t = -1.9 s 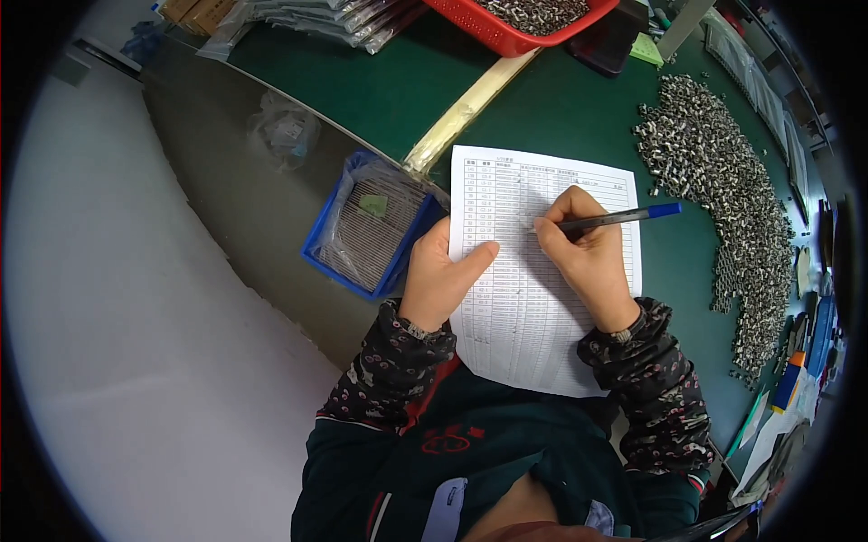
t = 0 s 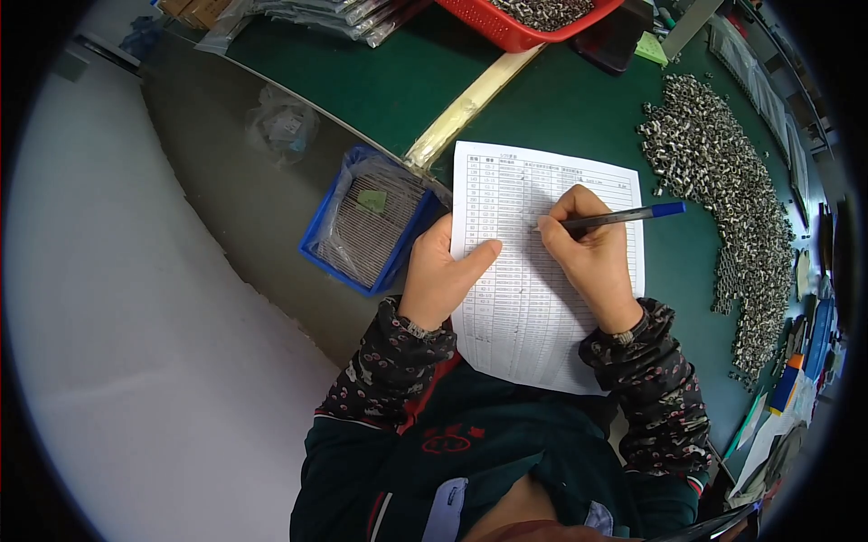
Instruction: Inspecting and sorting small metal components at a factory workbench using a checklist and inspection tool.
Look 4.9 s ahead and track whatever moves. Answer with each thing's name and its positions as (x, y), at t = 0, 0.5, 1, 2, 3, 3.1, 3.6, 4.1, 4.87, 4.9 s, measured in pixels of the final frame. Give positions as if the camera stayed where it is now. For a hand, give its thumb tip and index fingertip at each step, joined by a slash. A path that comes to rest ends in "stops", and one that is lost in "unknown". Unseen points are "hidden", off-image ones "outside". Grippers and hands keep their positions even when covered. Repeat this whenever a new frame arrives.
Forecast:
printed checklist paper: (544, 266) hidden hidden (580, 240) (762, 272) (787, 298) hidden (794, 402) stops
blue-capped ballpoint pen: (610, 218) (611, 218) (609, 218) (692, 322) (701, 413) (722, 424) (754, 474) (748, 457) (731, 417) (730, 429)
right hand: (545, 224)/(558, 232) (546, 224)/(558, 233) (546, 224)/(559, 233) (710, 336)/(701, 273) (746, 419)/(753, 393) (763, 420)/(769, 398) (779, 454)/(779, 453) (778, 447)/(772, 444) (764, 421)/(776, 402) (765, 433)/(777, 418)

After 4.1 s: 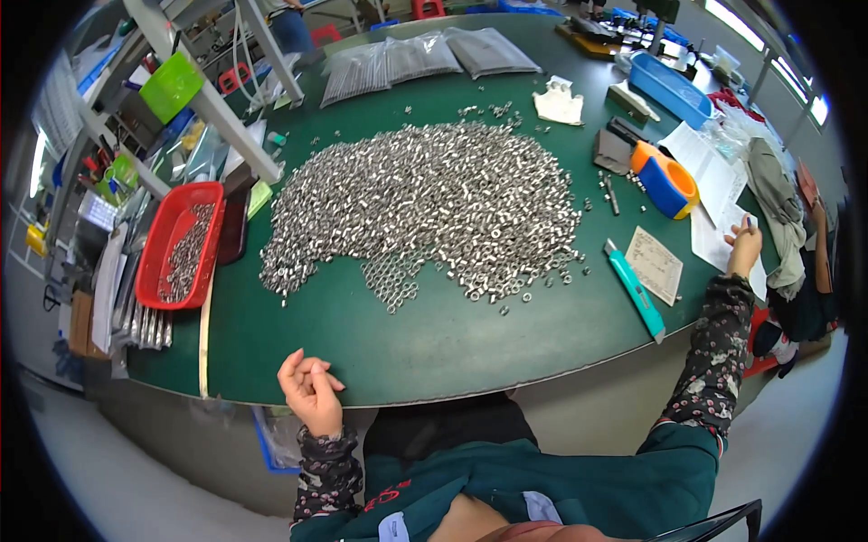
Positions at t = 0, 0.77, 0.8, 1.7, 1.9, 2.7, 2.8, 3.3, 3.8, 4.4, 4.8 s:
blue-capped ballpoint pen: (724, 267) (619, 302) (620, 318) (615, 280) stops
teal utility knife: (635, 290) (635, 290) (635, 290) (635, 290) (635, 290) (631, 277) (630, 274) (657, 260) (403, 274) (385, 289) (378, 294)
small metal ring: hidden hidden hidden hidden (392, 306) (366, 292) (361, 291) (347, 290) (332, 280) (328, 270) (334, 277)
left hand: (316, 367)/(300, 350) (324, 370)/(329, 380) (323, 370)/(328, 381) (363, 326)/(358, 315) (390, 315)/(380, 304) (368, 297)/(361, 292) (361, 297)/(355, 292) (345, 291)/(343, 286) (326, 283)/(330, 277) stops
right hand: (744, 209)/(739, 215) (609, 286)/(585, 260) (606, 304)/(584, 281) (533, 420)/(522, 416) (572, 366)/(572, 364) (636, 293)/(648, 288) (635, 292)/(648, 290) (663, 275)/(674, 268) (408, 305)/(406, 266) (398, 304)/(388, 271) (394, 309)/(384, 279)

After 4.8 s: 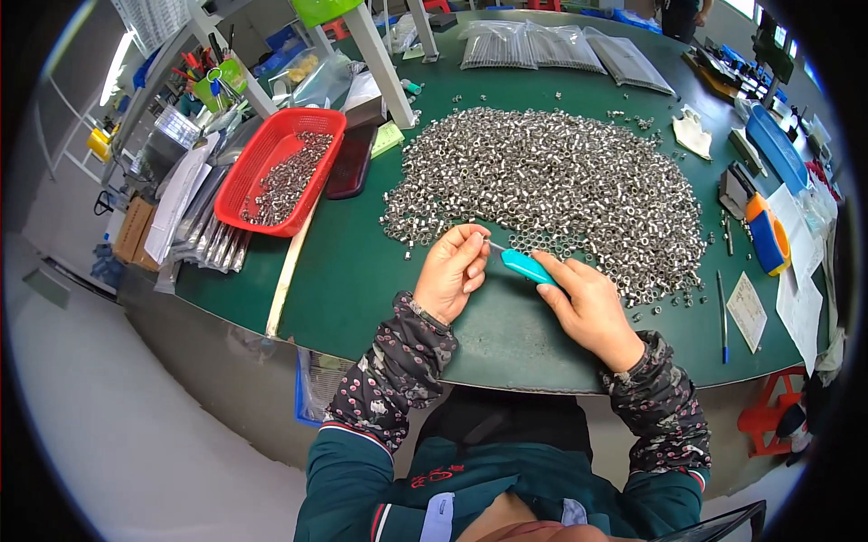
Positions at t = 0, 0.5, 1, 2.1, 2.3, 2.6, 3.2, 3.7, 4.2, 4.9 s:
teal utility knife: (532, 270) (531, 271) (530, 269) (533, 273) (535, 272) (540, 264) (537, 266) (537, 271) (537, 264) (521, 299)
small metal ring: (486, 240) (488, 248) (488, 250) (486, 262) (489, 264) (488, 257) (488, 242) (490, 250) (490, 250) (462, 232)
left hand: (476, 236)/(485, 235) (480, 240)/(488, 246) (481, 240)/(486, 251) (486, 244)/(484, 263) (488, 248)/(487, 266) (483, 243)/(487, 261) (483, 244)/(486, 236) (485, 248)/(490, 242) (483, 249)/(490, 245) (449, 224)/(465, 236)
right hand: (546, 289)/(544, 255) (548, 291)/(543, 258) (553, 288)/(545, 252) (559, 290)/(548, 252) (563, 287)/(549, 250) (568, 278)/(556, 243) (555, 287)/(551, 253) (553, 291)/(549, 257) (558, 282)/(554, 245) (549, 311)/(542, 285)

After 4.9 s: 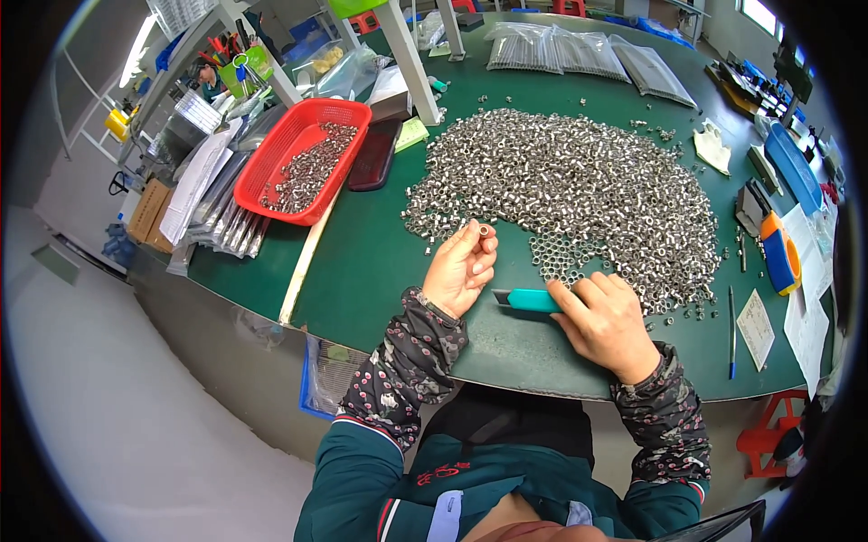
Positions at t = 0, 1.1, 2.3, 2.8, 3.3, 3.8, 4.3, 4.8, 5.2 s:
teal utility knife: (540, 301) (557, 275) (557, 274) (588, 246) (590, 246) (569, 263) (557, 267) hidden hidden
small metal ring: (484, 230) (504, 241) (508, 246) (506, 252) hidden hidden hidden hidden hidden
left hand: (472, 222)/(487, 235) (498, 238)/(505, 233) (502, 244)/(502, 247) (502, 240)/(503, 243) (531, 266)/(530, 260) (495, 231)/(499, 226) (494, 228)/(506, 238) (498, 231)/(510, 231) (502, 235)/(514, 233)
right hand: (565, 314)/(561, 288) (571, 299)/(574, 268) (574, 297)/(576, 266) (600, 270)/(609, 239) (601, 271)/(611, 240) (585, 285)/(591, 253) (571, 291)/(575, 260) unknown

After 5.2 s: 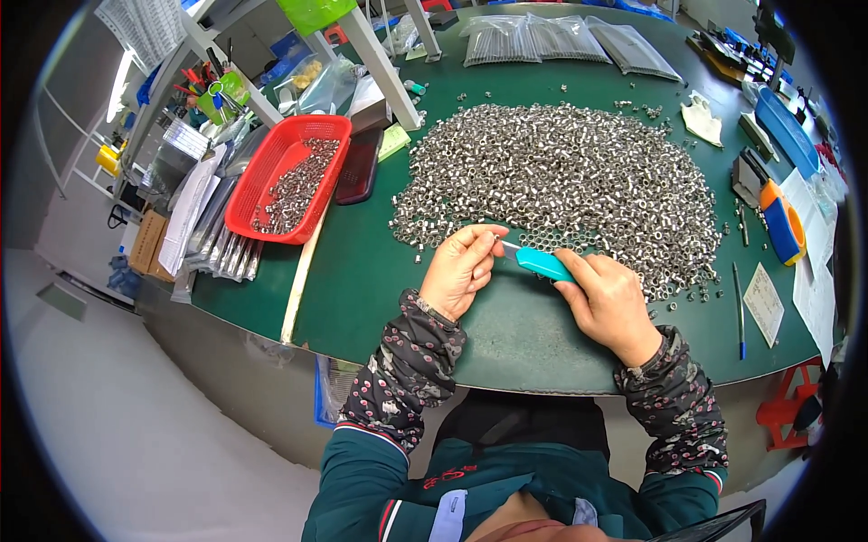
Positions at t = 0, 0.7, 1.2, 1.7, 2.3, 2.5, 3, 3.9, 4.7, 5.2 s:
teal utility knife: hidden (547, 266) (550, 260) (567, 253) (576, 59) outside hidden hidden (600, 317) (466, 334)
laminated form sheets: hidden hidden hidden hidden hidden hidden hidden outside (371, 252) (281, 239)
left hand: (488, 236)/(501, 233) (498, 241)/(497, 241) (488, 236)/(493, 243) (489, 233)/(492, 236) (360, 269)/(363, 271) (357, 294)/(354, 298) (363, 310)/(358, 311) (352, 299)/(350, 305) (266, 304)/(270, 296) (212, 268)/(213, 278)

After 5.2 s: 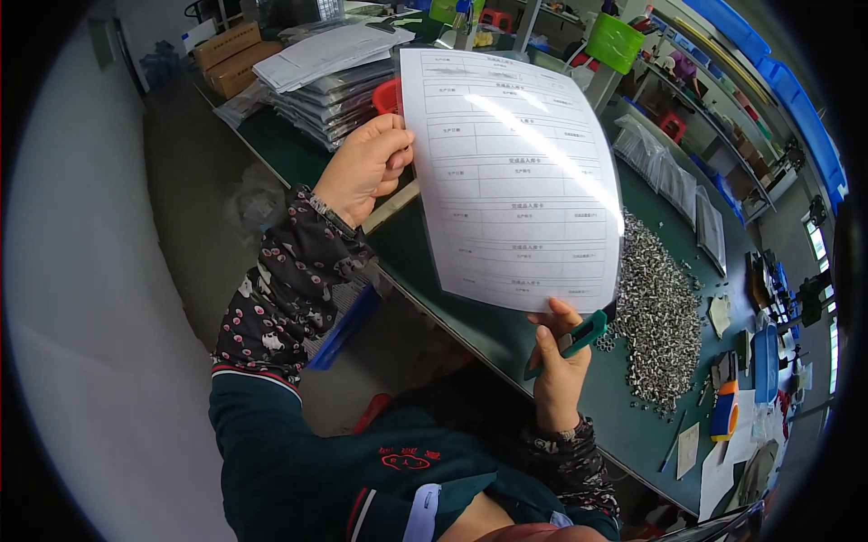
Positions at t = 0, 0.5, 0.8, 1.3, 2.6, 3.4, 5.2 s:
teal utility knife: (572, 341) (564, 341) (564, 346) (559, 347) (545, 350) stops
laminated form sheets: (515, 179) (438, 173) (432, 164) (414, 174) (363, 266) (371, 248) (368, 247)
left hand: (411, 132)/(406, 141) (378, 115)/(376, 116) (374, 113)/(372, 114) (363, 123)/(361, 126) (293, 241)/(289, 249) (308, 210)/(308, 217) (305, 201)/(301, 205)
right hand: (545, 329)/(557, 304) (535, 340)/(538, 327) (537, 346)/(538, 339) (530, 353)/(531, 348) (520, 356)/(521, 352) stops

